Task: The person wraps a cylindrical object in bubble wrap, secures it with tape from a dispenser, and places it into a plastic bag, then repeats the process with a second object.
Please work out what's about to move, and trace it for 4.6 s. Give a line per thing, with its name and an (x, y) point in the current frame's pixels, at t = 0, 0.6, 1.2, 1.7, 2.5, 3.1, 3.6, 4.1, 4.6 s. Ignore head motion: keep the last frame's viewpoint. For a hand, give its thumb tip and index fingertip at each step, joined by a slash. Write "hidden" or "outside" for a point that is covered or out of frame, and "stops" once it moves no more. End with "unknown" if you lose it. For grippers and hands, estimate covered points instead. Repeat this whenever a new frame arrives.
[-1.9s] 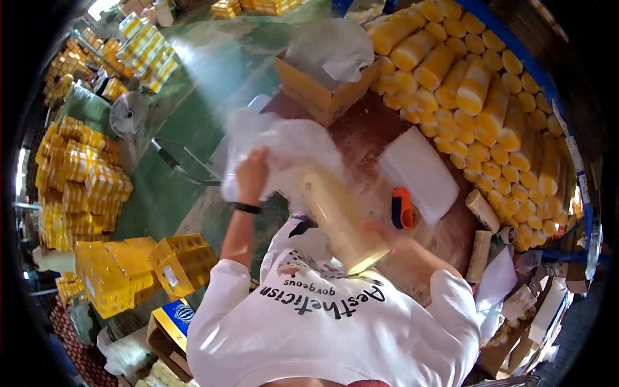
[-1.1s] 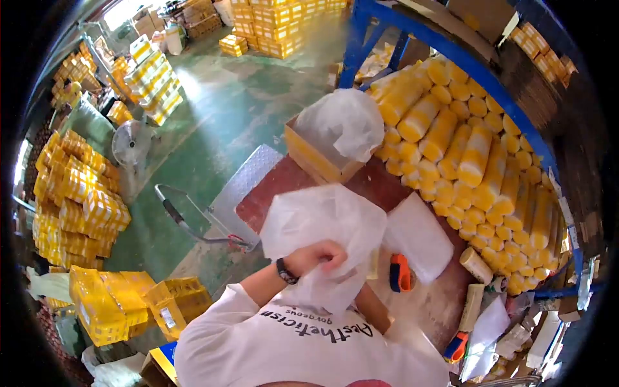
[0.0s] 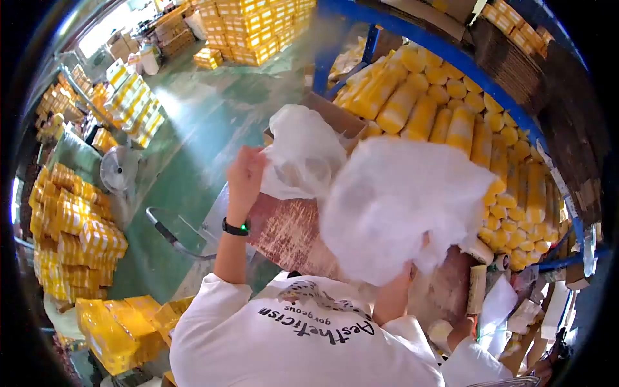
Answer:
translucent white plastic bag: (404, 206) (347, 287) (329, 265) (305, 203) (307, 167) (308, 135) hidden hidden hidden
large translucent white plastic bag: (302, 153) (301, 210) (304, 182) (276, 151) (259, 210) (297, 161) (303, 211) (335, 164) (321, 134)
left hand: (260, 157)/(260, 156) (261, 225)/(260, 226) (282, 237)/(287, 229) (277, 238)/(276, 219) (358, 289)/(360, 278) (337, 281)/(342, 277) (291, 342)/(298, 341) (301, 309)/(280, 242) (316, 169)/(316, 155)
right hand: (394, 226)/(393, 208) (323, 272)/(307, 240) (317, 228)/(306, 208) (318, 193)/(322, 178) (326, 225)/(320, 215) (320, 161)/(320, 151) (310, 140)/(310, 131) (322, 141)/(322, 132) (311, 152)/(312, 148)

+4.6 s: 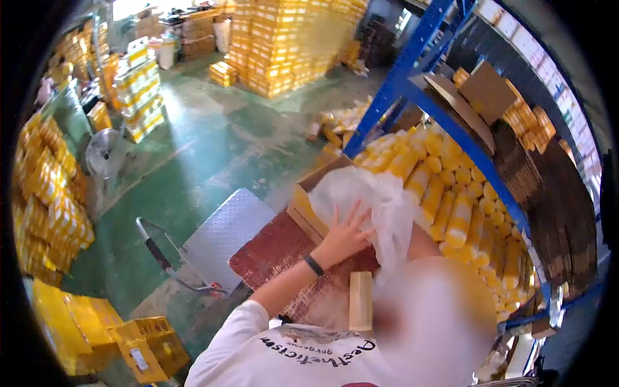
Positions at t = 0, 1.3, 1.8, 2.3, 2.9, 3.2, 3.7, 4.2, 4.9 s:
beige cylindrical roll: (361, 301) (342, 290) (343, 298) (368, 311) (349, 305) (341, 302) (331, 311) (338, 327) (322, 324)
large translucent white plastic bag: (366, 205) (343, 191) stops
clear bubble wrap pouch: (408, 294) (408, 294) (406, 293) (420, 285) (337, 316) (289, 319) (222, 340) (266, 336) (256, 337)
left hand: (365, 239)/(370, 228) (328, 316)/(332, 292) (324, 324)/(325, 304) (363, 313)/(364, 299) (312, 327)/(316, 325) (246, 318)/(244, 330) (184, 342)/(182, 337) (276, 313)/(276, 312) (257, 327)/(254, 316)
right hand: (355, 220)/(354, 216) (373, 302)/(375, 296) (399, 294)/(402, 291) (422, 297)/(418, 289) (373, 303)/(369, 298) (334, 315)/(326, 298) (324, 316)/(320, 295) (279, 314)/(277, 312) (322, 325)/(320, 301)

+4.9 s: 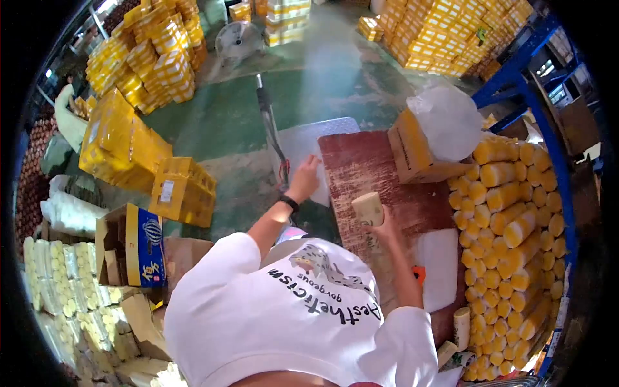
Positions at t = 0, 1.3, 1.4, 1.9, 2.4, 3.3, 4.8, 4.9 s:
beige cylindrical roll: (370, 215) (382, 241) (383, 242) (383, 242) (388, 241) (385, 231) (380, 228) (379, 228)
clear bubble wrap pouch: (311, 174) (361, 163) (367, 162) (361, 166) (382, 165) (382, 226) (375, 224) (376, 225)
left hand: (315, 177)/(321, 163) (379, 201)/(378, 183) (383, 202)/(383, 185) (381, 199)/(375, 193) (385, 199)/(386, 196) (380, 209)/(381, 213) (348, 207)/(350, 209) (346, 207)/(347, 207)
right hand: (364, 226)/(378, 204) (402, 216)/(390, 213) (400, 221)/(389, 217) (402, 228)/(392, 223) (405, 225)/(396, 220) (392, 250)/(389, 247) (393, 258)/(405, 256) (393, 260)/(402, 259)

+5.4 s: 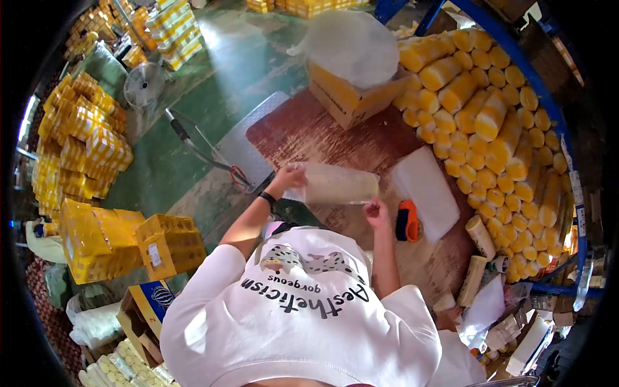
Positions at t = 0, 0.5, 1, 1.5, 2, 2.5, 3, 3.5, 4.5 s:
beige cylindrical roll: (339, 186) (337, 167) (336, 169) (339, 190) (339, 190) (339, 191) (339, 192) (338, 199) (336, 195)
clear bubble wrap pouch: (334, 184) (334, 166) (334, 169) (337, 189) (337, 190) (335, 190) (334, 191) (332, 198) (328, 193)
left hand: (304, 167)/(305, 174) (297, 171)/(292, 148) (293, 158)/(295, 152) (297, 174)/(298, 169) (301, 174)/(307, 167) (319, 184)/(324, 174) (327, 183)/(325, 172) (319, 209)/(320, 204) (343, 213)/(354, 199)
right hand: (376, 197)/(375, 199) (374, 174)/(380, 152) (379, 169)/(380, 167) (380, 187)/(380, 183) (373, 191)/(376, 185) (366, 191)/(367, 184) (370, 185)/(371, 184) (360, 217)/(360, 208) (365, 188)/(369, 189)

